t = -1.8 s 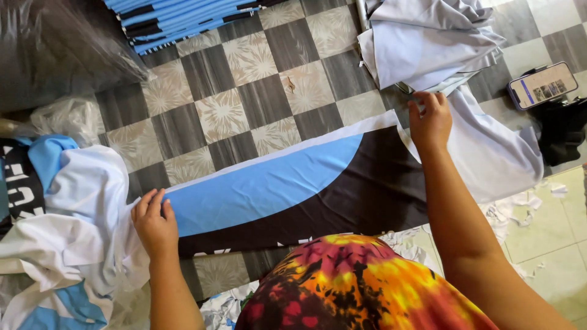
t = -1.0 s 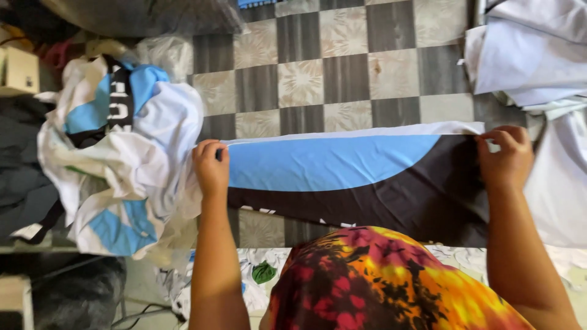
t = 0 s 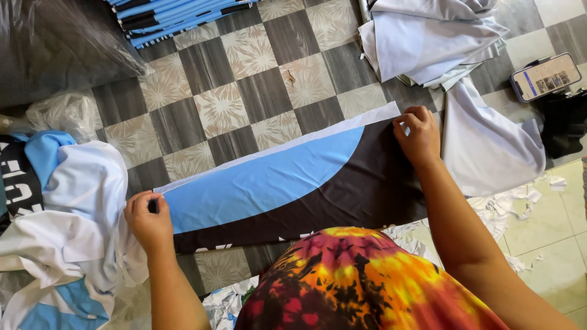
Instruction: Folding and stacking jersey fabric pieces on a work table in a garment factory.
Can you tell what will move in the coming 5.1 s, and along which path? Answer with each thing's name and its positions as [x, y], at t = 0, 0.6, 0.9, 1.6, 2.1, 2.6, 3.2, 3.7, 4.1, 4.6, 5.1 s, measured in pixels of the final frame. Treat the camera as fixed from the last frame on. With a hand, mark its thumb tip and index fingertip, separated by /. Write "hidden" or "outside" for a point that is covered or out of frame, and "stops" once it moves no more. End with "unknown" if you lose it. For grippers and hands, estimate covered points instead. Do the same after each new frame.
blue and black jersey sleeve panel: [305, 183] [303, 184] [303, 186] [303, 185] [303, 184] [304, 186] [302, 185] [304, 183] [300, 178] [298, 171] [305, 163]
left hand: [159, 198]/[157, 198] [160, 198]/[158, 199] [159, 198]/[157, 199] [160, 198]/[157, 199] [156, 196]/[153, 197] [160, 198]/[160, 196] [158, 195]/[158, 195] [155, 194]/[157, 193] [153, 190]/[152, 189] [153, 186]/[153, 185] [239, 182]/[213, 160]
right hand: [395, 122]/[398, 121] [395, 119]/[398, 122] [398, 118]/[397, 122] [397, 119]/[400, 119] [400, 107]/[403, 108] [394, 106]/[396, 104] [396, 102]/[397, 101] [401, 102]/[400, 100] [401, 93]/[402, 93] [389, 85]/[399, 85] [348, 134]/[359, 105]

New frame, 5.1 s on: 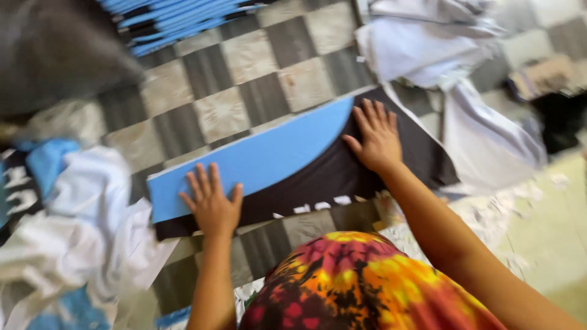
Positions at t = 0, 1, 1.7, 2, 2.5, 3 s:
blue and black jersey sleeve panel with white reverse: [488, 145] [550, 154] [447, 157] [468, 153] [408, 155] [416, 165]
left hand: [237, 187]/[212, 166] [457, 172]/[461, 150] [406, 142]/[380, 116] [442, 150]/[431, 145] [323, 147]/[325, 146] [236, 185]/[232, 182]
right hand: [345, 137]/[355, 108] [581, 148]/outside [475, 164]/[484, 160] [433, 176]/[434, 172] [493, 121]/[503, 118] outside

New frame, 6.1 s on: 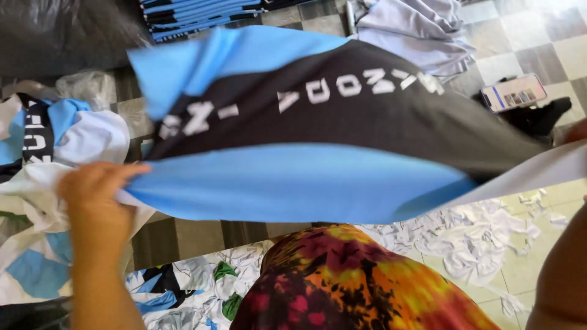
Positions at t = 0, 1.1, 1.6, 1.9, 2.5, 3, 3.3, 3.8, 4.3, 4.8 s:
blue and black jersey sleeve panel with white reverse: [312, 124] [306, 145] [287, 124] [273, 71] [279, 138] [285, 142] [287, 142] [285, 140] [290, 142] [286, 138]
left hand: [115, 196]/[142, 165] [176, 176]/[174, 177] [106, 134]/[99, 125] [35, 106]/[24, 100] [132, 186]/[145, 177] [131, 195]/[144, 185] [153, 147]/[152, 138] [147, 145]/[133, 135] [148, 184]/[153, 186] [147, 184]/[145, 187]
right hand: [547, 135]/[533, 144] [418, 110]/[427, 110] unknown

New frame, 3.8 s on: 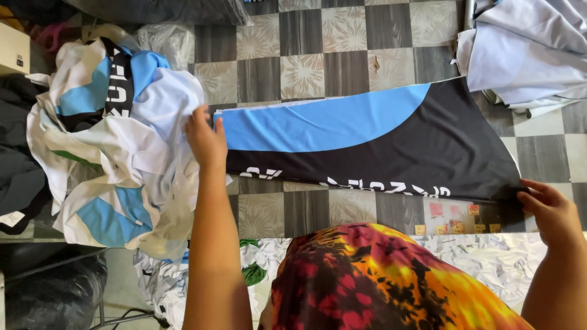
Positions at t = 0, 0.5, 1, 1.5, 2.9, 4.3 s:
blue and black jersey sleeve panel with white reverse: [365, 143] [365, 144] [366, 140] [372, 142] [421, 151] [482, 150]
left hand: [217, 121]/[207, 109] [211, 161]/[215, 163] [209, 159]/[206, 162] [215, 155]/[206, 159] [355, 159]/[337, 140] [434, 146]/[430, 126]
right hand: [520, 196]/[523, 181] [521, 190]/[525, 177] [524, 196]/[528, 181] [520, 208]/[527, 191] [467, 155]/[481, 133] [523, 162]/[548, 137]

